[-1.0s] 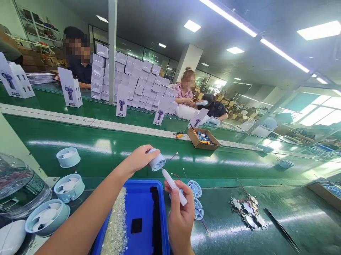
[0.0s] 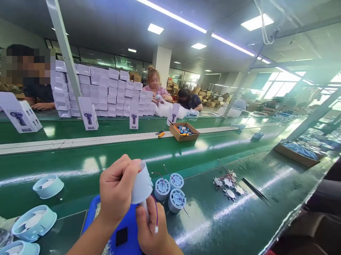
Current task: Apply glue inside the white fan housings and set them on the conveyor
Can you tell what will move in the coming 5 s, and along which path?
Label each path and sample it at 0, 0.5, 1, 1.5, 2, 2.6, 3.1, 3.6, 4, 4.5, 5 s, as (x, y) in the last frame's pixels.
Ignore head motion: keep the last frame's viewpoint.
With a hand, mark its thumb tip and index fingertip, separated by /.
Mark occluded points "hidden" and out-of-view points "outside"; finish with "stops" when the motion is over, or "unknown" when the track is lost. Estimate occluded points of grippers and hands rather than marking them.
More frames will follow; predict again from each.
white glue applicator pen: (145, 210) (147, 195) (140, 188) (145, 182) (133, 204) (120, 217) (132, 209) (122, 217) (139, 202) (126, 215) (143, 200)
pale blue-white fan housing: (141, 183) (146, 170) (219, 207) (194, 196) stops
pale blue-white fan housing: (48, 186) (48, 186) (48, 186) (48, 186) (48, 186) (76, 190) (84, 181) (80, 166) (68, 163) (72, 162) (77, 162)
left hand: (137, 160)/(134, 182) (152, 162)/(146, 165) (232, 232)/(220, 203) (194, 187)/(193, 179) (103, 168)/(99, 166) (103, 178)/(101, 178) (101, 179)/(104, 172) (112, 156)/(114, 151) (103, 148)/(106, 142) (104, 149)/(106, 142) (108, 149)/(111, 143)
right hand: (139, 208)/(131, 205) (142, 199)/(134, 193) (136, 197)/(136, 192) (147, 190)/(138, 193) (131, 203)/(133, 201) (120, 214)/(120, 215) (128, 208)/(129, 211) (121, 216)/(121, 216) (136, 200)/(138, 204) (125, 213)/(125, 215) (140, 196)/(142, 202)

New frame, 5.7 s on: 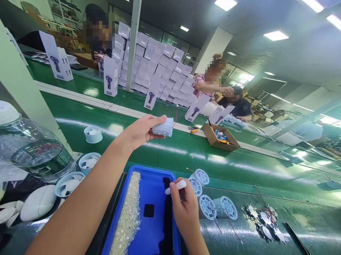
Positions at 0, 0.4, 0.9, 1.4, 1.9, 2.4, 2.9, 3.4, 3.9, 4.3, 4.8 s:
white glue applicator pen: (176, 187) (173, 193) (183, 188) (162, 192) (161, 193) (179, 189) (174, 187) (170, 198) (169, 197) (166, 203) (164, 201)
pale blue-white fan housing: (164, 127) (168, 126) (169, 130) (172, 137) (168, 136) (168, 138) (167, 139) (171, 141) (173, 142) stops
left hand: (167, 117)/(162, 120) (167, 116)/(170, 119) (169, 120)/(169, 123) (174, 126)/(170, 131) (171, 125)/(169, 130) (173, 125)/(170, 131) (173, 126)/(169, 131) (176, 128)/(172, 133) (177, 131)/(172, 136) stops
right hand: (172, 183)/(171, 187) (171, 188)/(167, 190) (187, 186)/(183, 184) (163, 191)/(159, 189) (160, 192)/(157, 194) (179, 185)/(175, 186) (172, 185)/(170, 186) (166, 196)/(164, 196) (166, 194)/(166, 195) (162, 197)/(164, 205) (161, 199)/(162, 205)

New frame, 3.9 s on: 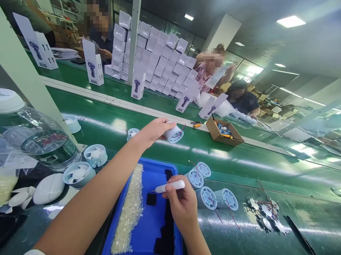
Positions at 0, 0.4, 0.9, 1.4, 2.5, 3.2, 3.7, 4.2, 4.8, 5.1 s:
white glue applicator pen: (169, 186) (167, 192) (165, 191) (167, 192) (170, 185) (182, 179) (184, 179) (172, 182) (198, 172) (199, 171)
pale blue-white fan housing: (174, 133) (173, 134) (173, 135) (172, 134) (173, 133) hidden hidden hidden (177, 140) (181, 143)
left hand: (179, 123)/(173, 128) (179, 124)/(173, 129) (179, 125)/(172, 129) (177, 123)/(172, 128) (177, 123)/(172, 127) (149, 133)/(150, 129) (150, 139)/(152, 134) unknown
right hand: (167, 184)/(167, 185) (163, 187)/(165, 194) (162, 188)/(163, 194) (162, 189)/(162, 194) (173, 179)/(166, 179) (195, 172)/(183, 174) (197, 171)/(185, 174) (173, 176)/(168, 182) (201, 176)/(197, 169) (203, 174)/(198, 168)

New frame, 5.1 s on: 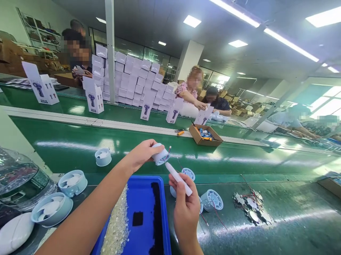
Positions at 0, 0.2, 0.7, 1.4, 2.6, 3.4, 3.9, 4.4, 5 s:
white glue applicator pen: (178, 178) (176, 179) (171, 179) (146, 196) (144, 201) (141, 204) (144, 201) (178, 180) (178, 181)
pale blue-white fan housing: (160, 154) (162, 156) (171, 156) (170, 157) (190, 165) stops
pale blue-white fan housing: (135, 159) (135, 159) (135, 159) (135, 159) (142, 142) (145, 149) (148, 152) (163, 157) (160, 161)
left hand: (167, 146)/(158, 150) (169, 146)/(161, 150) (174, 149)/(166, 155) (171, 162)/(171, 160) (147, 131)/(140, 137) (153, 136)/(147, 140) (156, 137)/(151, 143) (165, 145)/(161, 150) (170, 150)/(163, 153)
right hand: (181, 181)/(178, 176) (176, 181)/(173, 175) (169, 185)/(159, 180) (144, 194)/(142, 196) (142, 199)/(142, 204) (137, 204)/(137, 208) (143, 200)/(142, 202) (177, 181)/(178, 178) (176, 181)/(176, 176)

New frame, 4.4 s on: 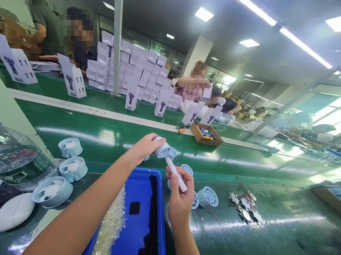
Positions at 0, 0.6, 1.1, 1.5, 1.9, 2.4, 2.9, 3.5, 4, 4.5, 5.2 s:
white glue applicator pen: (176, 174) (177, 176) (167, 179) (170, 174) (154, 183) (142, 202) (134, 196) (146, 190) (145, 194) (144, 191) (178, 176)
pale blue-white fan housing: (165, 150) (164, 152) (180, 166) (200, 171) (152, 158) (149, 154) stops
pale blue-white fan housing: (146, 157) (146, 157) (146, 157) (146, 157) (146, 157) (165, 158) (146, 130) (140, 133) (143, 137) (148, 141) (157, 152)
left hand: (167, 140)/(161, 144) (171, 145)/(163, 147) (169, 142)/(156, 156) (178, 150)/(167, 150) (150, 158)/(149, 147) (166, 160)/(164, 156) (149, 121)/(142, 127) (147, 122)/(138, 127) (149, 126)/(142, 130) (155, 130)/(149, 135) (164, 145)/(157, 148)
right hand: (175, 176)/(177, 172) (175, 175)/(174, 171) (167, 179)/(158, 186) (169, 176)/(159, 177) (152, 185)/(155, 183) (136, 196)/(140, 203) (128, 201)/(132, 206) (142, 186)/(143, 193) (142, 192)/(142, 196) (139, 194)/(140, 200) (178, 178)/(179, 176)

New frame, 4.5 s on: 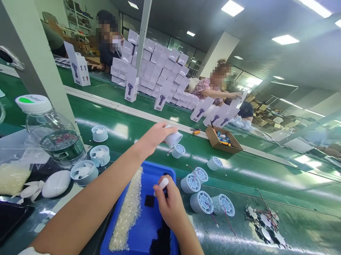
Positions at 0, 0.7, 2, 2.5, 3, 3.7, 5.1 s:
white glue applicator pen: (162, 185) (197, 176) (181, 173) (187, 175) (170, 178) (157, 188) (160, 187)
pale blue-white fan housing: (173, 137) (178, 149) (191, 153) (196, 153) (157, 145) (169, 155) (169, 155)
pale blue-white fan housing: (127, 145) (127, 145) (127, 145) (127, 145) (127, 145) (172, 140) (168, 136)
left hand: (178, 128)/(171, 132) (185, 143)/(176, 146) (194, 139)/(181, 150) (200, 143)/(188, 151) (158, 150)/(161, 143) (173, 144)/(170, 142) (172, 130)/(164, 131)
right hand: (157, 187)/(158, 192) (197, 178)/(198, 176) (181, 177)/(171, 180) (187, 181)/(175, 175) (167, 180)/(169, 178) (157, 186)/(155, 187) (158, 185)/(157, 187)

